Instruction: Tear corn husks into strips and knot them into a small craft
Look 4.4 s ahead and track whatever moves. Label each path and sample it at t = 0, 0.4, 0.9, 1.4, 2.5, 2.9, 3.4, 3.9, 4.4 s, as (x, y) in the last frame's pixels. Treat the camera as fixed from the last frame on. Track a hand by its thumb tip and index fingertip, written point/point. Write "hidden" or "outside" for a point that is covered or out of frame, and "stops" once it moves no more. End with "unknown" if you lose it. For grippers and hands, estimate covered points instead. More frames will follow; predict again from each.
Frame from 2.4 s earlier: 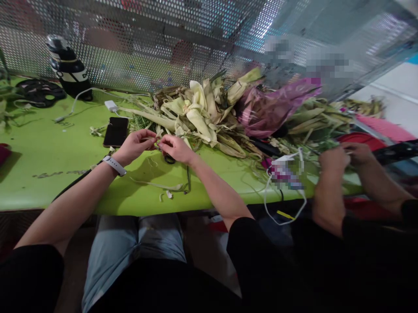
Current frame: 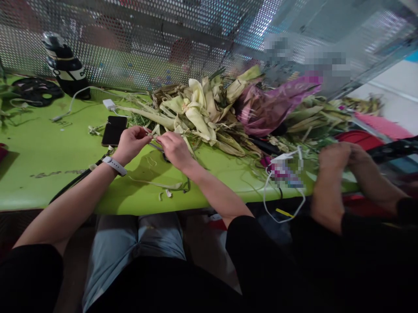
left hand: (154, 137)/(152, 135) (155, 144)/(157, 144) (161, 142)/(158, 139) (155, 139)/(155, 134) (154, 146)/(156, 140) (153, 145)/(156, 141) (153, 142)/(156, 139) (158, 139)/(158, 137) (157, 137)/(154, 138)

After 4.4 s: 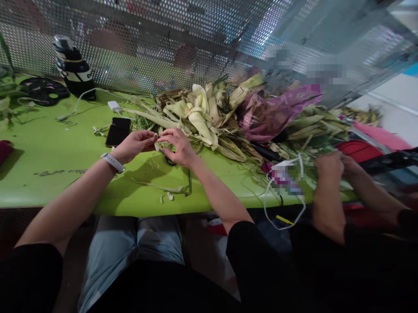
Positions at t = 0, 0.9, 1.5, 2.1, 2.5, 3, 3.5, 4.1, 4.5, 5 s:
right hand: (161, 147)/(157, 142) (162, 139)/(163, 141) (161, 141)/(168, 140) (163, 142)/(164, 144) (160, 144)/(160, 145) (163, 142)/(160, 140) (161, 142)/(159, 143) (163, 140)/(160, 138) (164, 140)/(159, 137) (163, 138)/(166, 136)

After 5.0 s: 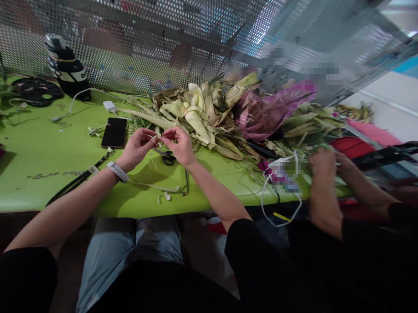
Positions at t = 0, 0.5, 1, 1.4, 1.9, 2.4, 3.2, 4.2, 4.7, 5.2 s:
right hand: (159, 138)/(163, 136) (160, 138)/(158, 138) (158, 139)/(156, 139) (160, 137)/(160, 139) (160, 138)/(161, 139) (160, 137)/(161, 138) (158, 137)/(165, 130) (166, 141)/(163, 123) (167, 142)/(165, 121) (163, 138)/(163, 141)

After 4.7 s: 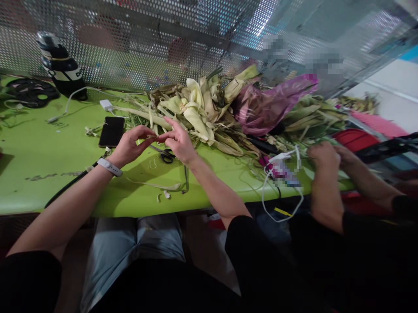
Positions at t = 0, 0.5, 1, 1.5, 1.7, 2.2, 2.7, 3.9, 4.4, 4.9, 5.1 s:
left hand: (156, 140)/(155, 137) (155, 141)/(153, 137) (157, 147)/(154, 139) (159, 150)/(154, 141) (159, 150)/(154, 142) (160, 152)/(155, 143) (155, 136)/(150, 145) (158, 136)/(151, 141) (158, 135)/(150, 140) (160, 142)/(153, 143) (159, 139)/(154, 141)
right hand: (164, 141)/(162, 119) (160, 137)/(160, 139) (157, 138)/(159, 141) (158, 139)/(159, 142) (158, 138)/(158, 140) (156, 134)/(161, 143) (159, 133)/(162, 142) (162, 132)/(163, 138) (157, 138)/(160, 143) stops

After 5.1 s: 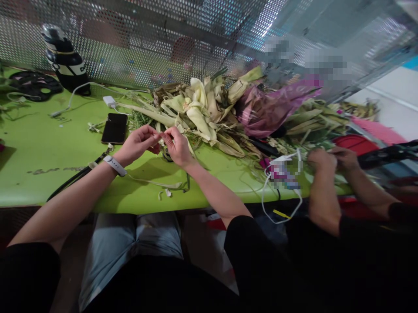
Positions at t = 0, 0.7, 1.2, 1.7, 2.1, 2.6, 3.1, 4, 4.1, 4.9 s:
left hand: (163, 137)/(157, 138) (157, 135)/(157, 136) (159, 133)/(155, 139) (159, 132)/(152, 139) (157, 126)/(155, 146) (161, 134)/(158, 145) (159, 134)/(157, 136) (157, 134)/(159, 133) (158, 135)/(159, 134) (161, 147)/(159, 147)

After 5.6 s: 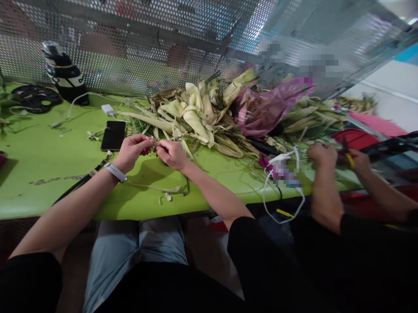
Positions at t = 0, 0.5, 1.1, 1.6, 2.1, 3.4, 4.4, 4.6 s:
left hand: (156, 142)/(152, 145) (157, 142)/(155, 143) (154, 140)/(151, 141) (154, 140)/(151, 142) (155, 135)/(151, 147) (155, 139)/(149, 141) (158, 148)/(154, 145) (154, 150)/(152, 145)

